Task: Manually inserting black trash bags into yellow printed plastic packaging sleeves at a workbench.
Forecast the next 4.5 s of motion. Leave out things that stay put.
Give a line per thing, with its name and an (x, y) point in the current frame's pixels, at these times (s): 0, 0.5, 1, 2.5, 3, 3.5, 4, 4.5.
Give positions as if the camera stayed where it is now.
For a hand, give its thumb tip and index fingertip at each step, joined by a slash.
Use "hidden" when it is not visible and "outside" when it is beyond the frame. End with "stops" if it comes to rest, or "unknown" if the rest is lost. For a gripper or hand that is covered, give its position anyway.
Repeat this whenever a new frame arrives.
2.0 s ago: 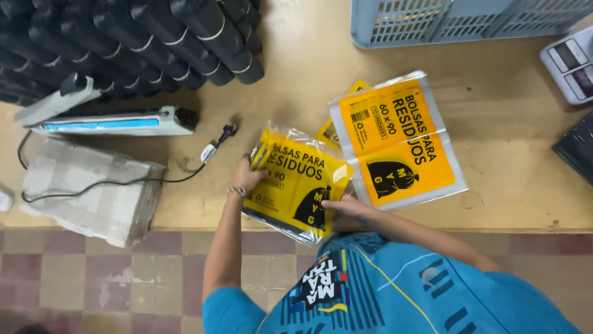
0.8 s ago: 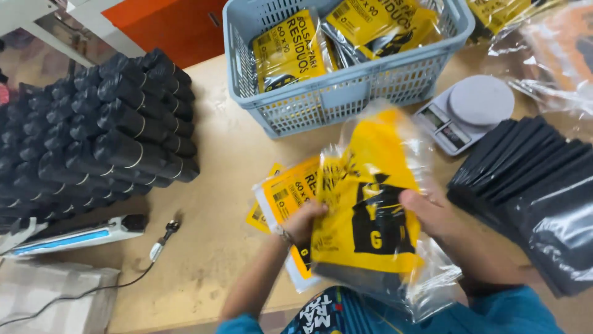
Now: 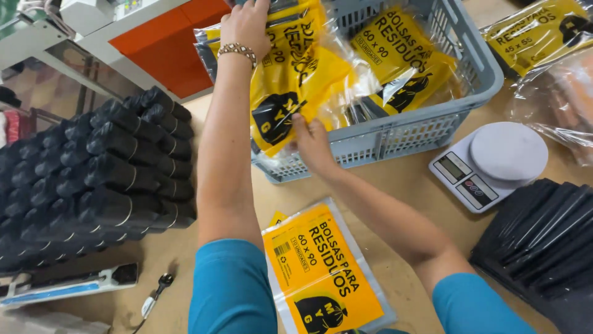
bunch of filled yellow trash bag packs: (285, 76) (306, 100) (298, 101) hidden hidden hidden hidden hidden
yellow printed packaging sleeve: (320, 271) (320, 271) (324, 273) (310, 268) (308, 264) (301, 255) (294, 265) (297, 260)
folded black trash bags: (573, 288) (573, 288) outside (429, 328) (416, 315) (411, 333) outside outside
stack of yellow packaging sleeves: (320, 273) (320, 273) (322, 274) (310, 270) (309, 280) (290, 296) outside outside
left hand: (262, 34)/outside (296, 75)/(302, 59) (362, 299)/(356, 268) (394, 303)/(393, 289) (341, 304)/(328, 271) (344, 294)/(334, 290) (340, 303)/(332, 286) (341, 286)/(338, 284)
right hand: (295, 115)/(285, 124) (336, 275)/(328, 247) (540, 306)/outside (425, 323)/(441, 287) (433, 301)/(428, 283) (444, 326)/(442, 317) outside (443, 330)/(439, 324)

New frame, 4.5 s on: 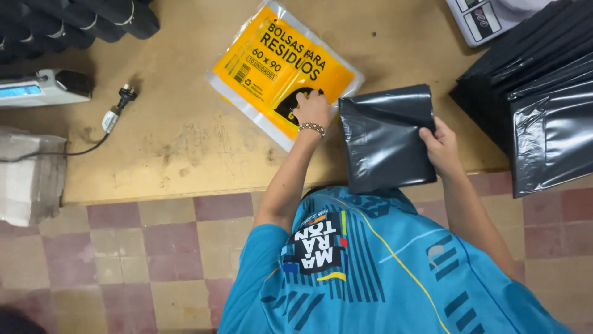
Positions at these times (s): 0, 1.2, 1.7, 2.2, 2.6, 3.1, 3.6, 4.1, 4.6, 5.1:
yellow printed packaging sleeve: (283, 72) (276, 71) (306, 109) (229, 96) (179, 141) (189, 144) stops
folded black trash bags: (387, 137) (342, 136) (329, 170) (224, 99) hidden hidden hidden hidden hidden hidden
yellow printed packaging sleeve: hidden hidden hidden (304, 100) (304, 100) (304, 100) (304, 100) (292, 83) stops
folded black trash bags: (554, 137) (554, 137) (554, 137) (554, 137) (571, 129) (527, 135) (388, 153) (407, 120) (380, 148) (397, 142)
stack of yellow packaging sleeves: (283, 76) (283, 76) (283, 76) (283, 76) (283, 76) (283, 76) (283, 76) (299, 78) (291, 81) (291, 81)
left hand: (324, 107)/(321, 106) (290, 141)/(275, 128) (299, 190)/(297, 185) (194, 129)/(175, 121) (208, 157)/(211, 160) (342, 121)/(351, 130) (372, 135)/(375, 122) (331, 110)/(314, 84) (326, 111)/(322, 116) (331, 122)/(325, 118)
right hand: (422, 125)/(420, 118) (346, 82)/(346, 83) (365, 147)/(366, 151) (364, 126)/(366, 114) (507, 140)/(552, 138) (481, 131)/(483, 138) (406, 135)/(421, 96) (447, 116)/(444, 108) (416, 138)/(412, 128) (435, 138)/(432, 128)

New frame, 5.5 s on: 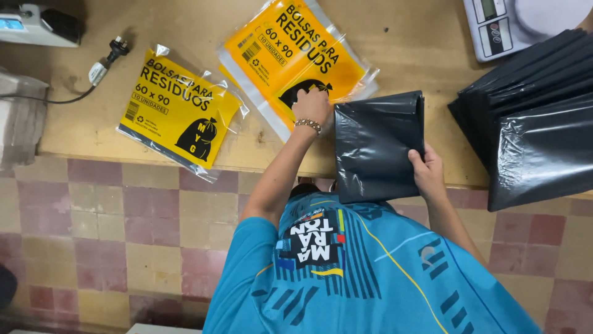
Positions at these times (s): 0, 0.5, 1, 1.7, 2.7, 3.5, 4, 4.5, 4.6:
yellow printed packaging sleeve: (296, 63) (293, 61) (293, 61) (290, 59) (288, 56) (312, 100) (254, 67) (165, 115) (166, 120)
folded black trash bags: (380, 147) (363, 140) (379, 144) (368, 137) (334, 133) (327, 156) (228, 95) hidden hidden
stack of yellow packaging sleeves: (296, 67) (296, 67) (296, 67) (296, 67) (296, 67) (296, 67) (296, 67) (296, 67) (320, 101)
left hand: (327, 103)/(325, 102) (320, 102)/(317, 102) (324, 105)/(319, 102) (322, 97)/(318, 100) (314, 105)/(316, 100) (294, 169)/(292, 163) (190, 93)/(192, 83) (224, 128)/(218, 124) (305, 140)/(303, 133)
right hand: (412, 147)/(411, 135) (394, 136)/(391, 126) (414, 145)/(413, 132) (401, 136)/(400, 125) (353, 112)/(361, 101) (370, 120)/(371, 126) (332, 107)/(329, 109) (385, 142)/(389, 125) (431, 143)/(448, 132)

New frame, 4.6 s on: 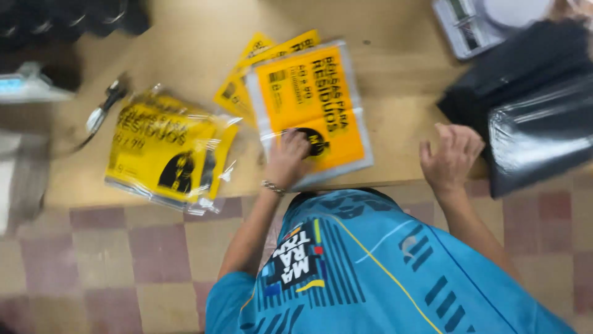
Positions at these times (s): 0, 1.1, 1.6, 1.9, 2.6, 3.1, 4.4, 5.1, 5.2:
yellow printed packaging sleeve: (310, 111) (315, 97) (315, 97) (315, 97) (297, 87) (289, 83) (275, 71) (280, 78) (281, 79)
folded black trash bags: (542, 139) (580, 118) (524, 80) (519, 71) (384, 141) (387, 151) (353, 141) (380, 135) (394, 136)
stack of yellow packaging sleeves: (310, 113) (314, 99) (314, 99) (314, 99) (297, 91) (290, 88) (281, 87) stops
left hand: (302, 152)/(299, 146) (382, 140)/(381, 135) (402, 122)/(403, 119) (376, 126)/(378, 132) (341, 123)/(338, 103) (323, 127)/(317, 116) (293, 116)/(292, 109) (314, 112)/(312, 112) (317, 115)/(314, 115)
right hand: (423, 138)/(438, 124) (565, 137)/(564, 132) (476, 107)/(495, 86) (501, 102)/(496, 98) (409, 128)/(409, 120) (414, 142)/(415, 144) (372, 128)/(374, 127) (403, 129)/(404, 128) (417, 129)/(418, 129)

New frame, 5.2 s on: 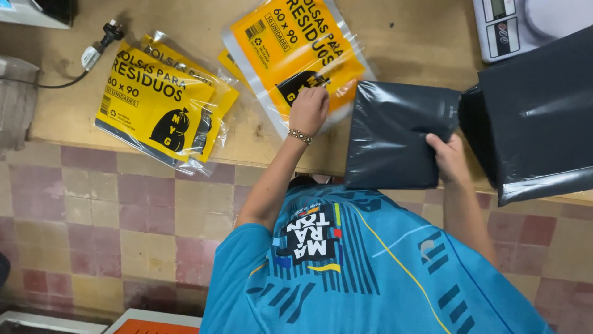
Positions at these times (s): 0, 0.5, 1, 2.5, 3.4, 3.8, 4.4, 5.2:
yellow printed packaging sleeve: (296, 52) (300, 55) (296, 52) (344, 60) (166, 102) stops
folded black trash bags: (401, 135) (383, 140) (345, 130) (307, 122) hidden hidden hidden hidden
yellow printed packaging sleeve: hidden hidden hidden (303, 150) (323, 74) (305, 49) (307, 52) (307, 56)
folded black trash bags: (539, 116) (539, 116) (539, 116) (539, 116) (539, 127) (439, 118) (379, 137) (403, 144)
stack of yellow packaging sleeves: (296, 61) (296, 61) (296, 61) (296, 61) (324, 76) (303, 51) (304, 57) (304, 57)
left hand: (327, 98)/(325, 98) (332, 96)/(327, 95) (327, 101)/(323, 101) (318, 117)/(295, 87) (328, 145)/(332, 113) (337, 105)/(330, 67) (327, 113)/(321, 105) (327, 101)/(323, 103)
right hand: (427, 134)/(428, 134) (409, 133)/(410, 136) (373, 91)/(383, 82) (324, 110)/(323, 124) (502, 131)/(502, 122) (399, 137)/(397, 130) (404, 140)/(430, 126) (429, 156)/(431, 148)

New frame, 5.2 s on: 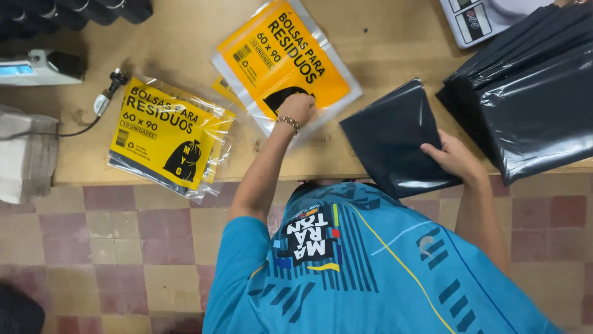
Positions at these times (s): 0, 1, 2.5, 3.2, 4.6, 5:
yellow printed packaging sleeve: (285, 69) (282, 66) (246, 72) (163, 130) (172, 127) (172, 127)
folded black trash bags: (400, 139) (339, 143) (239, 79) hidden hidden hidden
yellow printed packaging sleeve: hidden hidden (299, 100) (299, 100) (281, 68) (279, 67)
folded black trash bags: (539, 113) (539, 113) (539, 113) (529, 119) (386, 139) (406, 127)
left hand: (313, 107)/(311, 110) (313, 103)/(312, 97) (232, 90)/(229, 81) (252, 142)/(241, 124) (312, 114)/(308, 112) (312, 116)/(308, 112)
right hand: (419, 143)/(420, 135) (353, 136)/(354, 131) (298, 97)/(295, 99) (480, 118)/(497, 108) (405, 138)/(423, 121) (438, 128)/(435, 111)

